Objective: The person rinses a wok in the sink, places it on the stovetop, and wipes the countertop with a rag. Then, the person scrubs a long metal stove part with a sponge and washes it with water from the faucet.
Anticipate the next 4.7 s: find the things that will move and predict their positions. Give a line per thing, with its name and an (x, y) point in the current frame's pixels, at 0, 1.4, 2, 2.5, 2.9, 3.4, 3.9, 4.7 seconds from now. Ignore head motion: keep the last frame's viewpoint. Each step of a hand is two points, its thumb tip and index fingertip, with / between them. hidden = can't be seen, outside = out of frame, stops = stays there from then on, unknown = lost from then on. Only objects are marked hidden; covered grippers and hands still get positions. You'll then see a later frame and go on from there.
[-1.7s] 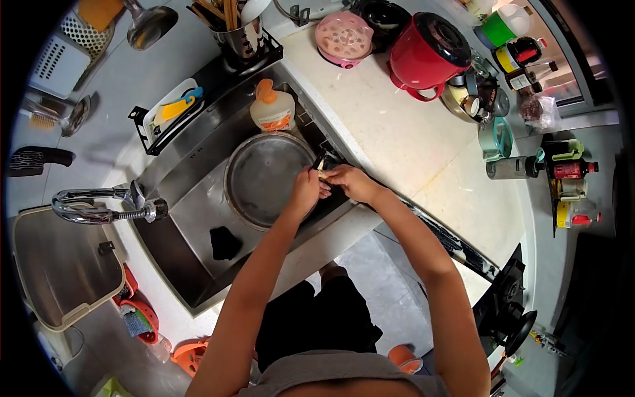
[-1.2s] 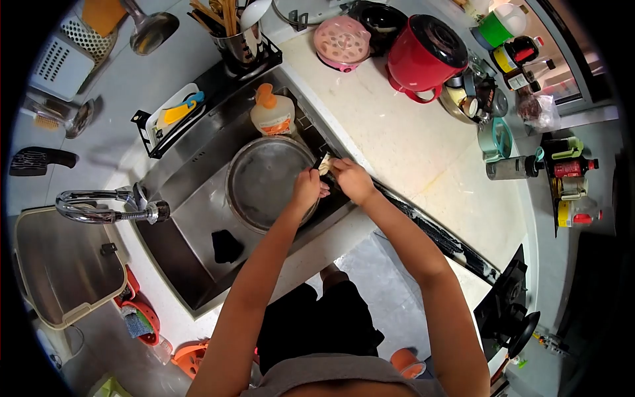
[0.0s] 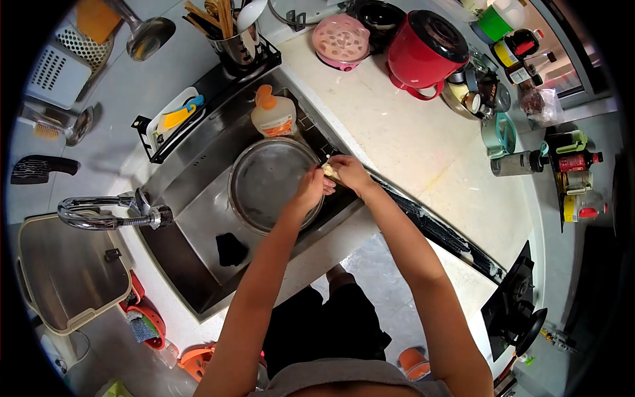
small pale yellow scrubbing rag: (329, 172) (337, 177) (348, 179) (400, 203) (350, 178) (359, 181) (379, 192) (406, 205)
left hand: (319, 169)/(326, 172) (316, 175)/(323, 177) (316, 175)/(323, 179) (315, 175)/(326, 185) (317, 171)/(326, 179) (319, 168)/(326, 180) (320, 166)/(324, 175) (316, 164)/(319, 174)
right hand: (332, 165)/(328, 163) (353, 191)/(344, 188) (361, 194)/(353, 187) (407, 216)/(404, 211) (364, 188)/(359, 184) (371, 198)/(366, 189) (396, 207)/(391, 195) (423, 222)/(413, 210)

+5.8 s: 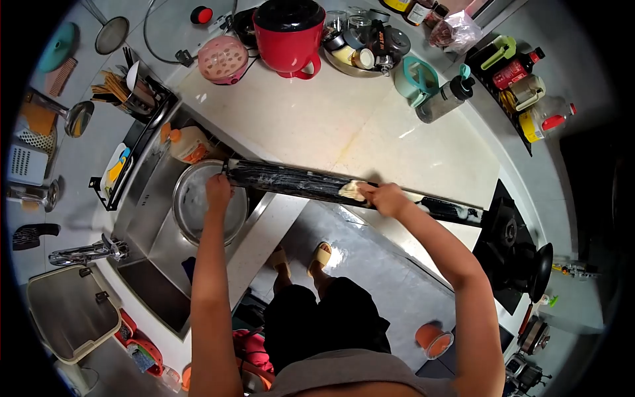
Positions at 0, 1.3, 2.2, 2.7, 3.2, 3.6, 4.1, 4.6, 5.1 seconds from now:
long black metal grease tray: (349, 189) (349, 191) (248, 233) (190, 249) (205, 241) (200, 234) (202, 228) (213, 230) (223, 229)
small pale yellow scrubbing rag: (352, 191) (283, 184) (244, 246) (188, 246) (198, 244) (172, 251) (184, 235) hidden hidden
left hand: (221, 174)/(229, 182) (224, 174)/(231, 181) (155, 257)/(162, 255) (139, 265)/(129, 273) (200, 251)/(202, 247) (173, 252)/(170, 249) (186, 248)/(180, 234) (184, 260)/(175, 247) (195, 279)/(182, 265)
right hand: (376, 199)/(360, 191) (305, 194)/(288, 192) (257, 249)/(251, 247) (192, 252)/(190, 247) (202, 248)/(192, 243) (219, 237)/(225, 225) (195, 213)/(211, 211) (209, 201)/(222, 198) (215, 195)/(228, 191)

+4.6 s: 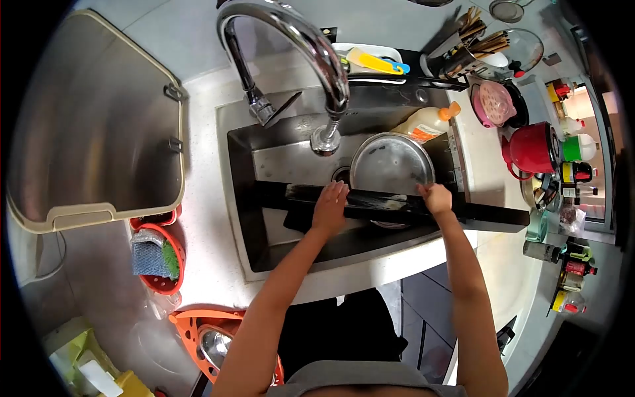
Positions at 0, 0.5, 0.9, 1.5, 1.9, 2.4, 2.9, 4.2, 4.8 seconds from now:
long black metal grease tray: (389, 206) (395, 213) (405, 225) (421, 212) (408, 211) (425, 207) (440, 206) (404, 196) (398, 198)
small pale yellow scrubbing rag: hidden hidden hidden (351, 177) (342, 176) (400, 182) (500, 209) (466, 210) (367, 189)
left hand: (337, 206)/(344, 187) (312, 225)/(310, 201) (361, 243)/(351, 226) (353, 177)/(351, 173) (335, 172)/(335, 170) (403, 198)/(407, 182) (501, 221)/(506, 212) (467, 217)/(468, 205) (369, 194)/(369, 178)
right hand: (418, 186)/(425, 193) (424, 187)/(431, 194) (430, 191)/(436, 201) (465, 204)/(466, 219) (451, 198)/(455, 211) (469, 211)/(469, 208) (516, 214)/(505, 217) (513, 215)/(499, 219) (415, 215)/(427, 183)

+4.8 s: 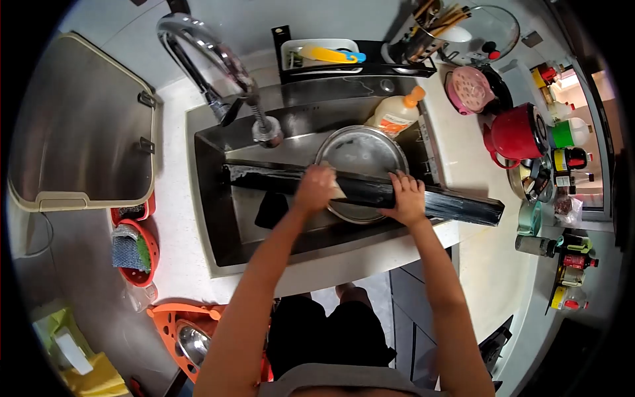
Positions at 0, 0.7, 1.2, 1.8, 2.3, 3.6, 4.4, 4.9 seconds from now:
long black metal grease tray: (362, 191) (350, 184) (365, 191) (361, 186) (354, 185) (341, 185) (347, 192) (349, 192)
small pale yellow scrubbing rag: (330, 183) (271, 160) (284, 169) (284, 154) (254, 148) (233, 151) (337, 183) (312, 179)
left hand: (332, 188)/(332, 172) (284, 164)/(280, 154) (281, 173)/(280, 162) (291, 160)/(293, 156) (253, 153)/(250, 147) (233, 157)/(232, 153) (330, 194)/(333, 188) (314, 191)/(313, 185)
right hand: (382, 208)/(393, 173) (389, 208)/(389, 176) (414, 220)/(412, 189) (412, 218)/(410, 187) (402, 213)/(399, 183) (390, 216)/(386, 186) (385, 220)/(383, 193) (384, 222)/(382, 191)

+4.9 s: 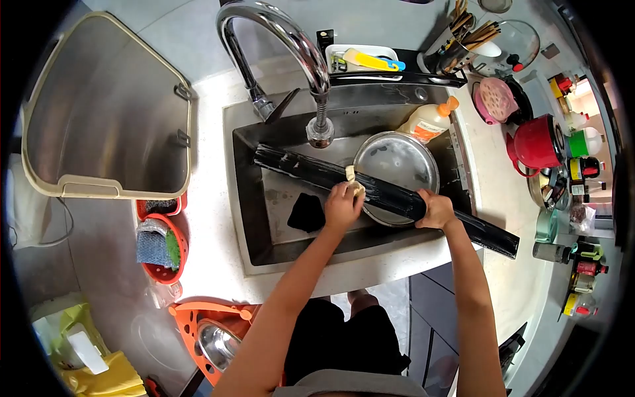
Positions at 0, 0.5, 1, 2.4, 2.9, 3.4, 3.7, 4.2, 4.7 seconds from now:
small pale yellow scrubbing rag: (353, 182) (323, 173) (302, 165) (338, 176) (309, 168) (285, 169) (333, 176) (331, 173) (371, 180)
left hand: (354, 193)/(354, 187) (319, 173)/(318, 168) (303, 165)/(301, 162) (330, 173)/(331, 168) (307, 168)/(304, 167) (279, 165)/(284, 169) (329, 178)/(330, 172) (326, 179)/(326, 173) (366, 179)/(370, 174)

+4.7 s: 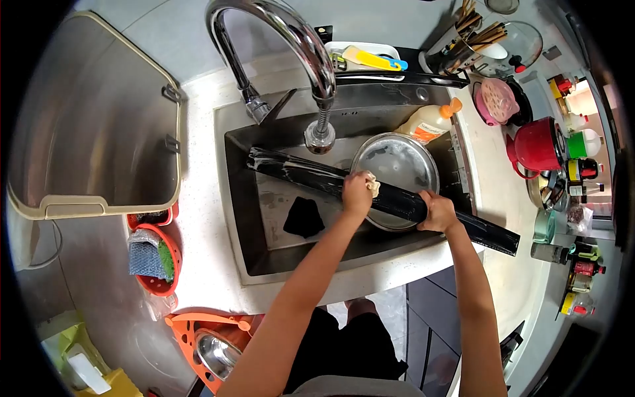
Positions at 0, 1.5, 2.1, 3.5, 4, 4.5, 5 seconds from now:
long black metal grease tray: (383, 198) (397, 202) (396, 201) (387, 197) stops
small pale yellow scrubbing rag: (371, 185) (361, 188) (348, 172) (327, 181) (312, 164) (331, 169) (343, 177)
left hand: (366, 183)/(370, 179) (361, 198)/(364, 188) (341, 179)/(342, 175) (317, 184)/(321, 179) (325, 177)/(325, 174) (340, 182)/(339, 177) (350, 190)/(347, 185)

